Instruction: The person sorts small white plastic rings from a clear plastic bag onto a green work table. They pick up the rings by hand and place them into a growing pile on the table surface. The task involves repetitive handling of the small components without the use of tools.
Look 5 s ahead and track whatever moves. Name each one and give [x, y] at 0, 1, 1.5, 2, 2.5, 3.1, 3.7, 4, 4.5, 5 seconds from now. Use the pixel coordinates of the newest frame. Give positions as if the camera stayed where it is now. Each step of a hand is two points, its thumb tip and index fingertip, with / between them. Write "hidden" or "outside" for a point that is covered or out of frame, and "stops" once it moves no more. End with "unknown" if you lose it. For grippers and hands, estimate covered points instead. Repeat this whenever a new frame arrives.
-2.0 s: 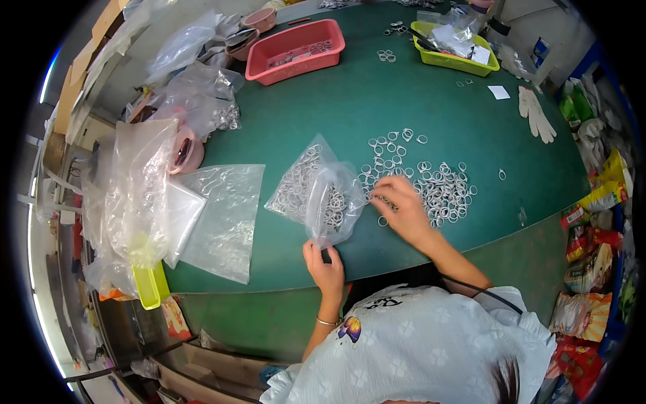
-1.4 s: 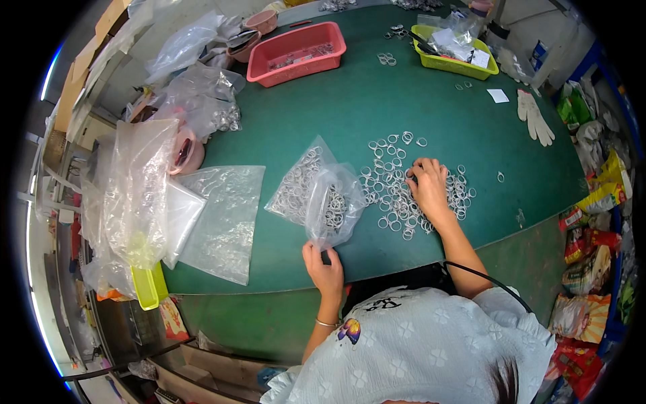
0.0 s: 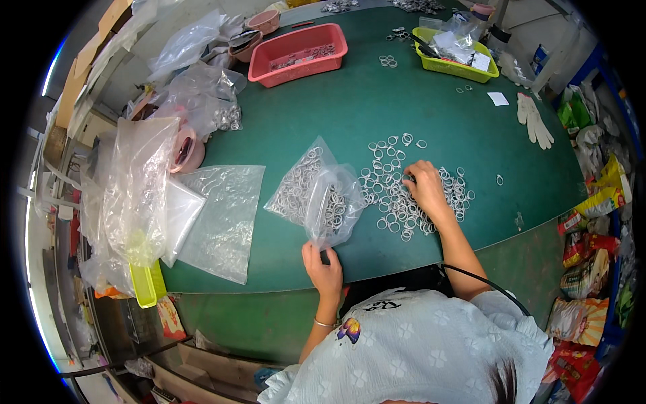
small bunch of white rings: [409, 178] [404, 170] [361, 193] hidden hidden hidden hidden hidden hidden hidden
small bunch of white rings: hidden hidden hidden hidden hidden [385, 182] [381, 175] [379, 172] [381, 171] [344, 208]
right hand: [407, 180]/[408, 172] [403, 173]/[402, 165] [365, 200]/[361, 190] [394, 180]/[395, 171] [386, 191]/[385, 185] [385, 182]/[387, 178] [371, 179]/[369, 166] [382, 177]/[382, 171] [383, 176]/[385, 171] [353, 212]/[349, 204]

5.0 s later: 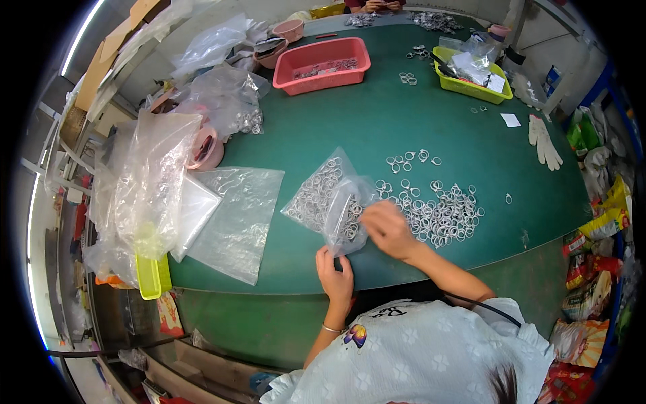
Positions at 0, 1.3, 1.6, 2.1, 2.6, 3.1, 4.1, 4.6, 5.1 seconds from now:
small bunch of white rings: hidden hidden [418, 197] [387, 203] hidden hidden hidden hidden hidden
small bunch of white rings: hidden hidden hidden hidden hidden [422, 197] [416, 202] [378, 209] hidden
right hand: [368, 223]/[365, 214] [415, 202]/[416, 199] [418, 199]/[419, 195] [387, 207]/[386, 200] [410, 207]/[411, 197] [421, 200]/[419, 192] [417, 202]/[415, 197] [383, 215]/[382, 205] [434, 196]/[438, 193]

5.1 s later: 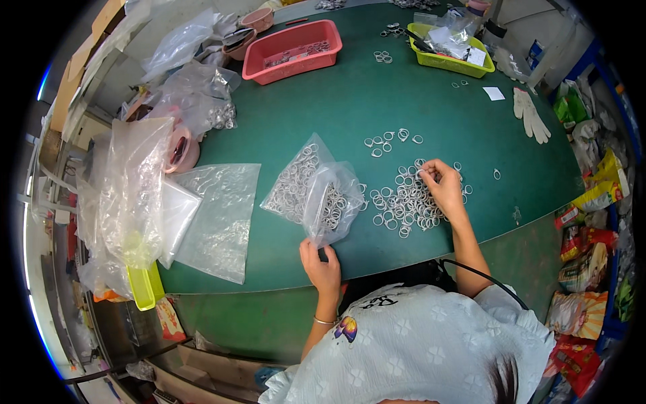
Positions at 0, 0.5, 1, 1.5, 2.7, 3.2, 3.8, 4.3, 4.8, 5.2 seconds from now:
small bunch of white rings: [423, 172] [414, 188] [343, 199] hidden hidden hidden hidden hidden hidden hidden
small bunch of white rings: hidden hidden hidden hidden hidden [447, 195] [461, 183] [446, 184] [327, 199] hidden
right hand: [418, 176]/[421, 172] [415, 189]/[414, 187] [355, 215]/[344, 200] [414, 209]/[416, 197] [339, 226]/[332, 210] [449, 200]/[450, 188] [457, 188]/[454, 182] [442, 185]/[437, 185] [335, 218]/[325, 201] [445, 195]/[443, 188]

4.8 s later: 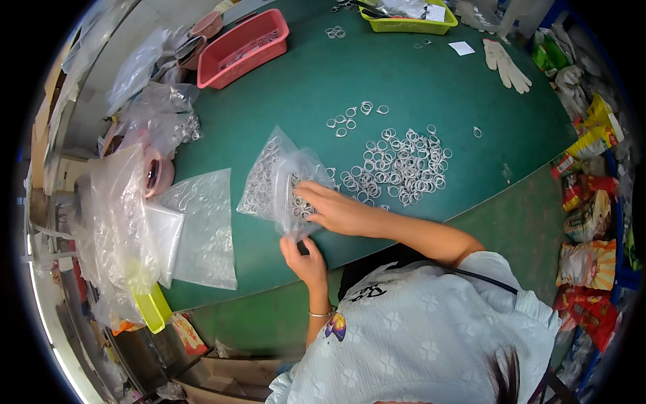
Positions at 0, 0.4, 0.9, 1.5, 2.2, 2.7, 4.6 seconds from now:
right hand: [310, 209]/[296, 193] [424, 163]/[421, 156] [423, 146]/[419, 148] [364, 176]/[363, 155] [399, 157]/[400, 156] [409, 152]/[410, 150] [404, 161]/[404, 153]

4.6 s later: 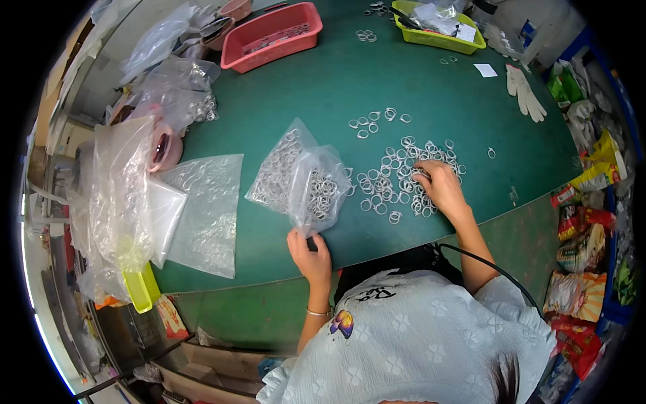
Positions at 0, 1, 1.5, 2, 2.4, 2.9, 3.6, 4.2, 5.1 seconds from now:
small bunch of white rings: hidden hidden [375, 168] [355, 169] hidden hidden hidden hidden hidden
small bunch of white rings: hidden hidden hidden hidden hidden [396, 173] [360, 163] hidden hidden
left hand: [314, 234]/[307, 227] [314, 234]/[305, 226] [315, 234]/[308, 225] [316, 233]/[308, 225] [315, 234]/[307, 224] [316, 216]/[287, 202] [280, 180]/[266, 168] [296, 194]/[276, 189] [287, 169]/[278, 158]
right hand: [419, 171]/[420, 164] [388, 171]/[388, 161] [380, 171]/[376, 161] [356, 173]/[357, 161] [372, 173]/[371, 162] [392, 178]/[396, 171] [361, 168]/[364, 166] [323, 165]/[320, 146] [367, 183]/[367, 176]

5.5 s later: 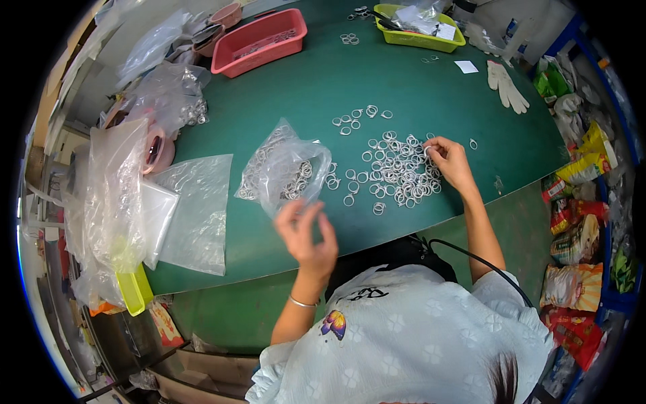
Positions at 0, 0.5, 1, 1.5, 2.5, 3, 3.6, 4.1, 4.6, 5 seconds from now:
small bunch of white rings: [427, 149] [418, 149] [309, 168] hidden hidden hidden hidden hidden hidden hidden
small bunch of white rings: hidden hidden hidden hidden hidden hidden [409, 149] [307, 176] hidden hidden
left hand: [324, 216]/[317, 200] [376, 200]/[376, 181] [328, 225]/[325, 213] [264, 173]/[255, 156] [287, 195]/[257, 182] [286, 200]/[256, 188] [285, 205]/[250, 194] [287, 203]/[253, 193] [292, 213]/[260, 203] [329, 232]/[323, 221]
right hand: [429, 151]/[426, 147] [418, 150]/[416, 146] [311, 165]/[307, 162] [379, 158]/[378, 150] [325, 175]/[318, 167] [396, 144]/[398, 137] [408, 148]/[410, 143] [313, 185]/[306, 169] [374, 169]/[376, 159] [369, 165]/[369, 159]

